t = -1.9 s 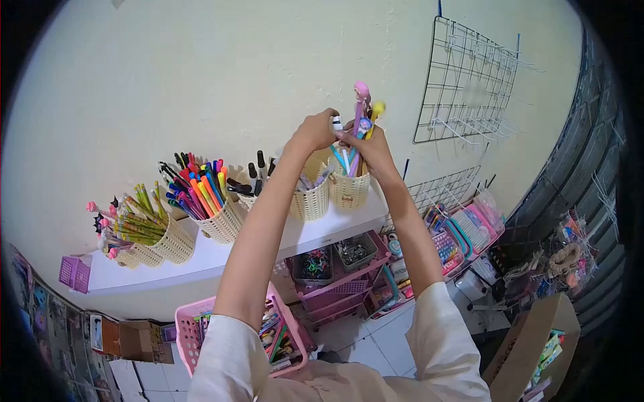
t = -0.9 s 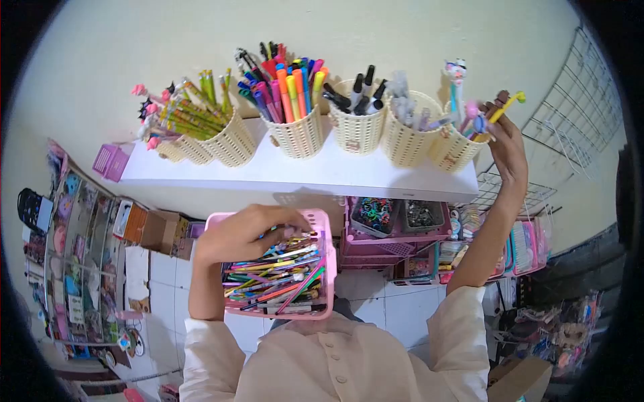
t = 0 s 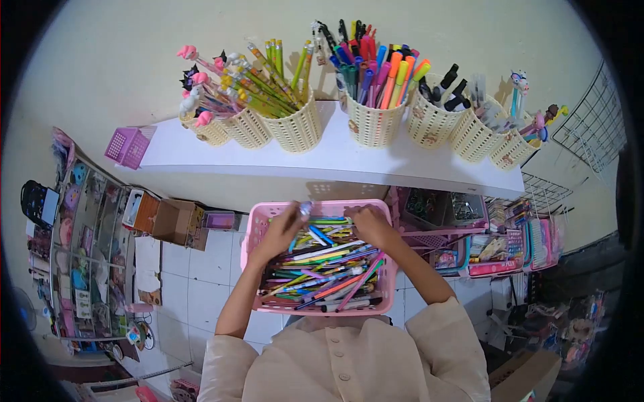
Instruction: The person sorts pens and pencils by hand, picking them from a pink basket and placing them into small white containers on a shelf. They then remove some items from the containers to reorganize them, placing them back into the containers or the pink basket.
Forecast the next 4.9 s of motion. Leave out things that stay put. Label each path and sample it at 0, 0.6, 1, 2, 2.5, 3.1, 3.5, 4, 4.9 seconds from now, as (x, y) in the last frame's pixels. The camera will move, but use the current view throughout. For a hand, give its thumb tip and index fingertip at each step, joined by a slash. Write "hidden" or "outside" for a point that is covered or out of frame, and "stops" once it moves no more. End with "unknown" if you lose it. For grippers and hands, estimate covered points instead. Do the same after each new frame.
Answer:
bunch of blue, green and white character pens: (299, 225) (307, 217) (261, 227) (265, 254) (296, 261) (281, 258) (250, 247) (298, 246) (542, 182)
left hand: (303, 218)/(304, 211) (310, 232)/(313, 216) (265, 209)/(270, 211) (260, 233)/(266, 242) (301, 240)/(303, 250) (271, 234)/(280, 237) (237, 228)/(239, 220) (292, 228)/(296, 220) (551, 236)/(573, 184)
right hand: (356, 224)/(349, 213) (321, 226)/(318, 211) (345, 250)/(335, 240) (317, 235)/(317, 221) (342, 297)/(329, 292) (330, 258)/(319, 246) (331, 232)/(329, 229) (318, 265)/(302, 257) (515, 235)/(519, 220)

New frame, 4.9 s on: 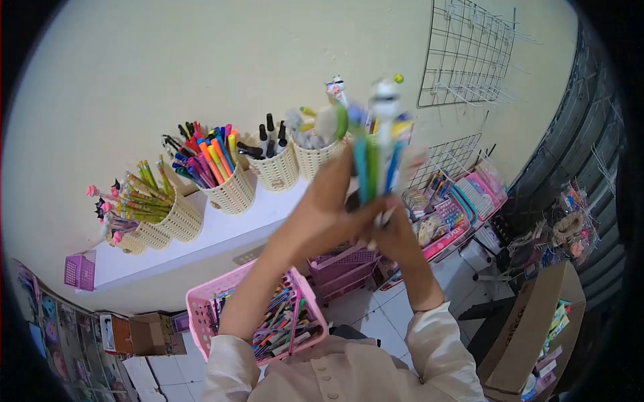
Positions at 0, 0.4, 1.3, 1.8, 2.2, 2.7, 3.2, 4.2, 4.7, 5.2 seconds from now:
bunch of blue, green and white character pens: (374, 161) (412, 72) (358, 108) (350, 104) stops
bunch of colorful felt-tip markers: hidden hidden hidden hidden hidden (277, 324) (248, 282) (262, 292) (214, 297) (189, 299)
left hand: (385, 205)/(375, 146) (361, 122)/(334, 67) (330, 86)/(326, 58) (300, 99)/(309, 76) (227, 302)/(229, 296) (237, 345)/(228, 330) (245, 316)/(241, 307) (242, 304)/(239, 293) (197, 291)/(205, 282) (178, 292)/(181, 290)
right hand: (357, 224)/(356, 210) (387, 71)/(388, 74) (351, 84)/(394, 59) (372, 95)/(392, 72) (376, 158)/(394, 134) (293, 312)/(280, 307) (245, 287)/(248, 284) (262, 300)/(265, 295) (225, 296)/(230, 292) (225, 322)/(223, 308)

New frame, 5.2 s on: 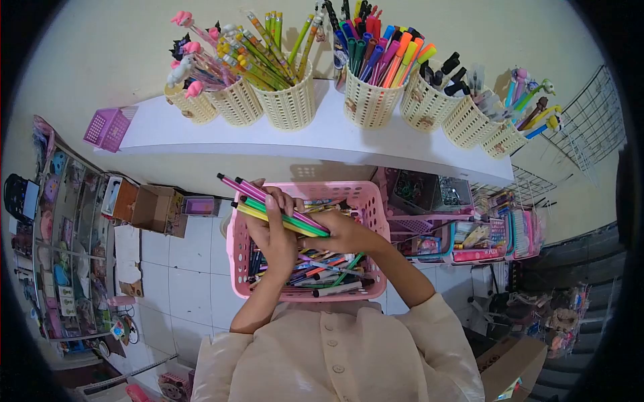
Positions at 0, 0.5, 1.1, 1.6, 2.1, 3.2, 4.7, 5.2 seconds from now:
bunch of colorful felt-tip markers: (278, 209) (306, 218) (272, 230) (198, 252) (199, 246) (242, 218) (207, 235) (213, 236)
left hand: (265, 195)/(269, 192) (270, 220)/(284, 217) (295, 250)/(295, 239) (207, 241)/(218, 241) (207, 234)/(216, 236) (239, 202)/(247, 200) (207, 225)/(214, 219) (221, 228)/(226, 224)
right hand: (301, 249)/(300, 229) (387, 178)/(368, 165) (252, 221)/(252, 221) (281, 289)/(272, 277) (284, 296)/(271, 284) (368, 255)/(358, 247) (309, 223)/(303, 219) (320, 215)/(311, 207)

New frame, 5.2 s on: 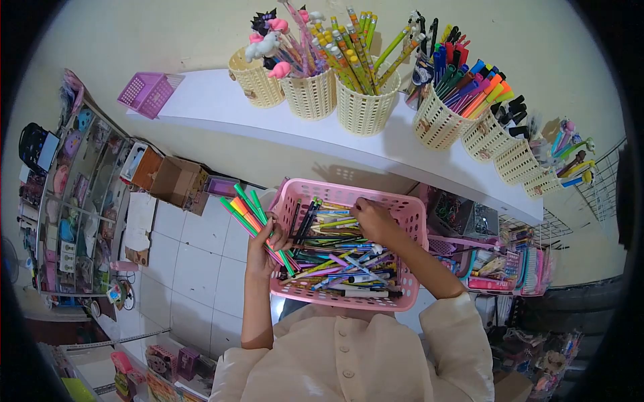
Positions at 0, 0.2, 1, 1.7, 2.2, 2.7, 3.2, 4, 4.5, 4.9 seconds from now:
bunch of colorful felt-tip markers: (258, 227) (259, 225) (261, 225) (262, 227) (263, 227) (264, 226) (264, 227) (270, 227) (290, 234) (298, 240)
left hand: (267, 220)/(273, 217) (273, 222)/(277, 216) (274, 221)/(279, 217) (274, 223)/(277, 216) (276, 222)/(278, 217) (277, 223)/(280, 217) (277, 222)/(279, 218) (285, 220)/(286, 217) (310, 222)/(306, 221) (296, 221)/(304, 225)
right hand: (363, 222)/(356, 213) (368, 237)/(357, 229) (372, 224)/(360, 218) (372, 261)/(353, 256) (371, 272)/(357, 265) (386, 254)/(376, 243) (382, 279)/(371, 274) (418, 239)/(419, 231) (380, 238)/(384, 226) (377, 242)/(376, 229)

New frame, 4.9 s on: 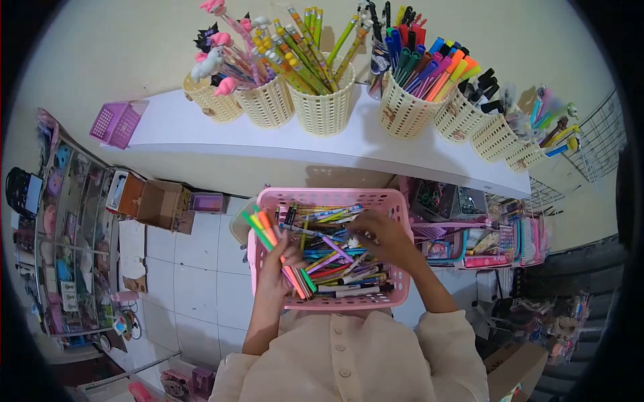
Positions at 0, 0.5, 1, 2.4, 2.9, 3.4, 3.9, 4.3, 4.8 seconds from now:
bunch of colorful felt-tip markers: (278, 251) (268, 249) (259, 251) (225, 255) (232, 251) (244, 244) (314, 228) (335, 208) (372, 202)
left hand: (272, 233)/(281, 235) (265, 232)/(274, 234) (263, 231)/(263, 232) (214, 237)/(220, 234) (229, 232)/(230, 232) (259, 233)/(253, 229) (341, 236)/(335, 222) (381, 213)/(363, 199) (419, 203)/(402, 197)
right hand: (357, 242)/(354, 228) (382, 228)/(376, 223) (383, 227)/(377, 217) (326, 249)/(330, 250) (323, 244)/(321, 242) (346, 225)/(349, 212) (353, 209)/(350, 202) (398, 205)/(367, 211) (395, 231)/(388, 203)

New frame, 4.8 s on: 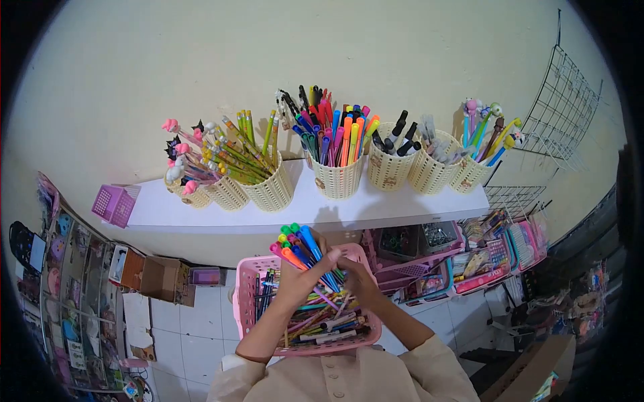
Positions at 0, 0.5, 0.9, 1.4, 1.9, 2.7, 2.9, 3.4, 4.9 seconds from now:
bunch of colorful felt-tip markers: (305, 258) (407, 175) (387, 110) (387, 112) (374, 118) (372, 105) (387, 104) (352, 114) (329, 144)
left hand: (335, 253)/(322, 251) (353, 175)/(331, 119) (326, 154)/(287, 125) (331, 143)/(300, 108) (364, 141)/(321, 92) (347, 134)/(346, 108) (344, 121)/(343, 105) (328, 98)/(328, 94) (328, 114)/(326, 107)
right hand: (332, 278)/(329, 256) (359, 180)/(371, 173) (350, 110)/(366, 103) (352, 110)/(373, 104) (363, 134)/(370, 113) (357, 121)/(357, 103) (357, 105)/(370, 95) (334, 105)/(356, 100) (334, 113)/(335, 100)

